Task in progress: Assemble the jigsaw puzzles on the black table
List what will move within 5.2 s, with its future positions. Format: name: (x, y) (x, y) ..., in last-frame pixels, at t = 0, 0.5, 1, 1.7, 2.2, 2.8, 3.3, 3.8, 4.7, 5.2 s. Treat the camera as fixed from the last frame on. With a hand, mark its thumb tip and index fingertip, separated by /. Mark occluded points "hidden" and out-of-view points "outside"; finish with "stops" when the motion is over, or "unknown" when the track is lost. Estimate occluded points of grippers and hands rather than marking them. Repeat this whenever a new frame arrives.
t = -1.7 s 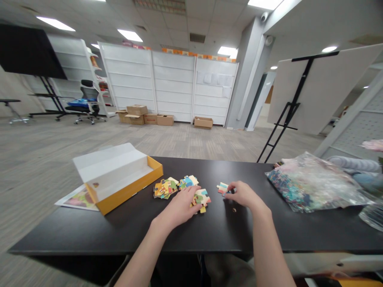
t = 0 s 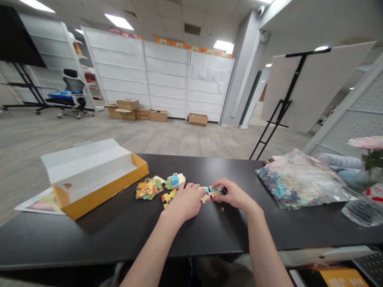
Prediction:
cream, teal and red puzzle piece: (215, 191) (214, 194) (214, 194) (210, 174) (193, 167) (188, 169) stops
cream and green corner puzzle piece with red stripe: (205, 194) (206, 195) (206, 194) (202, 173) (185, 168) (177, 170) stops
blue and cream edge puzzle piece: hidden hidden hidden hidden hidden hidden hidden (188, 188) (213, 191) (219, 191)
stack of blue and green puzzle pieces: (175, 181) (175, 181) (175, 181) (174, 182) (180, 188) (183, 189) (185, 189) (184, 190) (209, 192) (214, 192)
pile of yellow and orange puzzle pieces: (169, 198) (169, 198) (169, 198) (180, 200) (186, 209) (184, 211) (182, 213) (180, 212) (188, 210) (192, 207)
left hand: (199, 199)/(205, 196) (201, 199)/(205, 196) (199, 197)/(205, 190) (195, 200)/(185, 181) (200, 215)/(193, 195) (201, 211)/(197, 196) (181, 197)/(180, 199) (178, 226)/(180, 210) (184, 225)/(186, 207) (196, 220)/(192, 204)
right hand: (217, 199)/(213, 190) (215, 199)/(211, 196) (216, 198)/(210, 196) (212, 177)/(208, 177) (193, 170)/(190, 170) (188, 166)/(188, 166) (193, 184)/(193, 184) (184, 195)/(184, 185) (213, 199)/(210, 188) (215, 198)/(220, 188)

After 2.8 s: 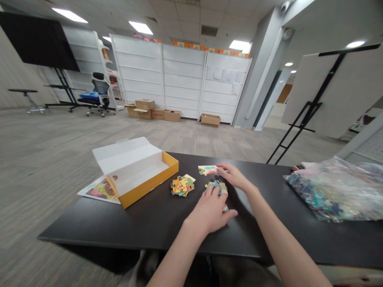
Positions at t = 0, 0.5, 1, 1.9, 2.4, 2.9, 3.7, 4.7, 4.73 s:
blue and cream edge puzzle piece: hidden hidden (218, 189) (244, 194) (250, 195) (253, 189) (228, 174) (223, 171) (223, 171)
stack of blue and green puzzle pieces: (217, 189) (220, 190) (214, 190) (238, 194) (242, 195) stops
left hand: (237, 213)/(229, 197) (217, 197)/(214, 199) (216, 225)/(215, 209) (220, 224)/(220, 207) (232, 221)/(225, 205) (232, 219)/(226, 205) (223, 222)/(221, 205) (229, 207)/(220, 203) (229, 207)/(220, 203)
right hand: (218, 167)/(216, 167) (228, 185)/(225, 185) (214, 196)/(212, 185) (242, 202)/(237, 190) (244, 201)/(247, 191) (249, 196)/(246, 181) (232, 179)/(226, 175) (229, 173)/(220, 171) (229, 173)/(220, 171)

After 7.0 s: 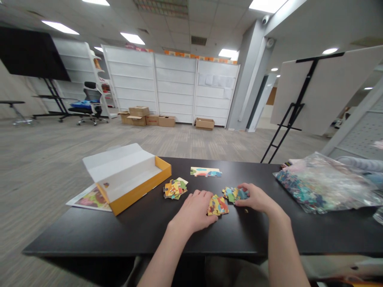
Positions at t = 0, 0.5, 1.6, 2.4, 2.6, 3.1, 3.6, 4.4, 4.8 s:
light blue and yellow puzzle piece: (242, 194) (243, 193) (246, 191) (214, 182) (212, 179) (215, 182) stops
left hand: (216, 217)/(214, 199) (217, 222)/(214, 200) (218, 212)/(214, 196) (216, 188)/(210, 185) (214, 186)/(206, 184) (211, 188)/(208, 181) (214, 202)/(214, 200) (213, 206)/(214, 202) (213, 206)/(214, 202)
right hand: (236, 203)/(237, 189) (238, 204)/(237, 190) (242, 194)/(240, 184) (225, 177)/(220, 176) (221, 180)/(217, 182) (219, 181)/(221, 180) (224, 178)/(222, 176) (213, 188)/(214, 178) (213, 185)/(213, 179)

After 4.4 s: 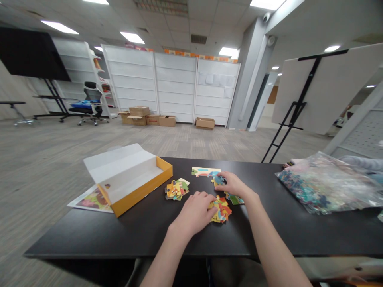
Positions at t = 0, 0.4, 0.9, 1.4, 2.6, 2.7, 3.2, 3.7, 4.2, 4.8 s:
left hand: (216, 207)/(217, 203) (216, 207)/(217, 203) (217, 207)/(216, 202) (218, 208)/(216, 203) (219, 210)/(216, 203) (218, 210)/(216, 203) (218, 210)/(216, 203) (220, 230)/(216, 200) (215, 226)/(215, 203) (205, 220)/(205, 198)
right hand: (216, 188)/(216, 178) (216, 186)/(215, 179) (216, 185)/(216, 179) (215, 186)/(216, 179) (213, 184)/(216, 180) (213, 183)/(216, 179) (214, 182)/(216, 179) (218, 178)/(218, 175) (238, 183)/(236, 183) (250, 194)/(248, 187)

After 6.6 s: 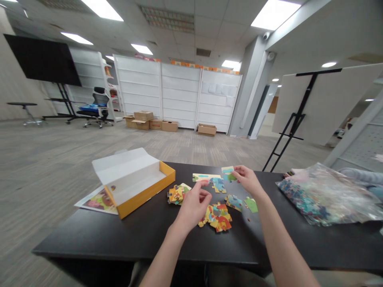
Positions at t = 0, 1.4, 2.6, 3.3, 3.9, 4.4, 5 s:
cream, teal and green corner puzzle piece: (228, 173) (224, 178) stops
light blue puzzle piece with dark markings: (235, 202) (235, 202) (235, 202) (231, 204) (230, 205) (230, 203) (214, 185)
left hand: (210, 195)/(209, 186) (214, 201)/(216, 193) (217, 209)/(218, 203) (225, 218)/(223, 206) (219, 218)/(218, 207) (219, 216)/(218, 206) (213, 192)/(209, 186)
right hand: (230, 172)/(231, 172) (230, 177)/(229, 177) (225, 178)/(223, 178) (236, 212)/(235, 200) (234, 215)/(231, 200) (235, 210)/(234, 198) (217, 188)/(213, 181)

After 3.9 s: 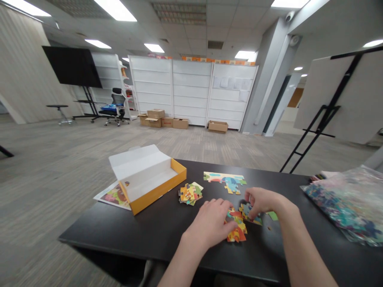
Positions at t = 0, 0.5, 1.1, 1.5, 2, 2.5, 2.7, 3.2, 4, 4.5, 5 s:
light blue puzzle piece with dark markings: (248, 210) (249, 209) (232, 188) (243, 183) (244, 186) (244, 186) (244, 186) (243, 187) (242, 186) (241, 187) hidden
green, brown and yellow puzzle piece: hidden hidden (252, 214) (252, 214) (252, 214) (252, 214) (252, 214) (252, 214) (252, 214) (250, 213) (246, 198)
left hand: (236, 224)/(234, 211) (235, 222)/(234, 210) (228, 194)/(224, 187) (226, 198)/(223, 188) (225, 199)/(225, 192) (225, 199)/(226, 195) (225, 199)/(226, 196) (225, 200)/(226, 198) (226, 204)/(227, 202) (234, 212)/(234, 207) (227, 199)/(226, 193)
right hand: (252, 221)/(248, 204) (253, 216)/(251, 202) (234, 190)/(229, 182) (243, 181)/(243, 176) (246, 187)/(243, 182) (243, 189)/(243, 184) (241, 191)/(242, 186) (242, 192)/(243, 186) (240, 191)/(242, 187) (250, 221)/(250, 205) (238, 191)/(236, 189)

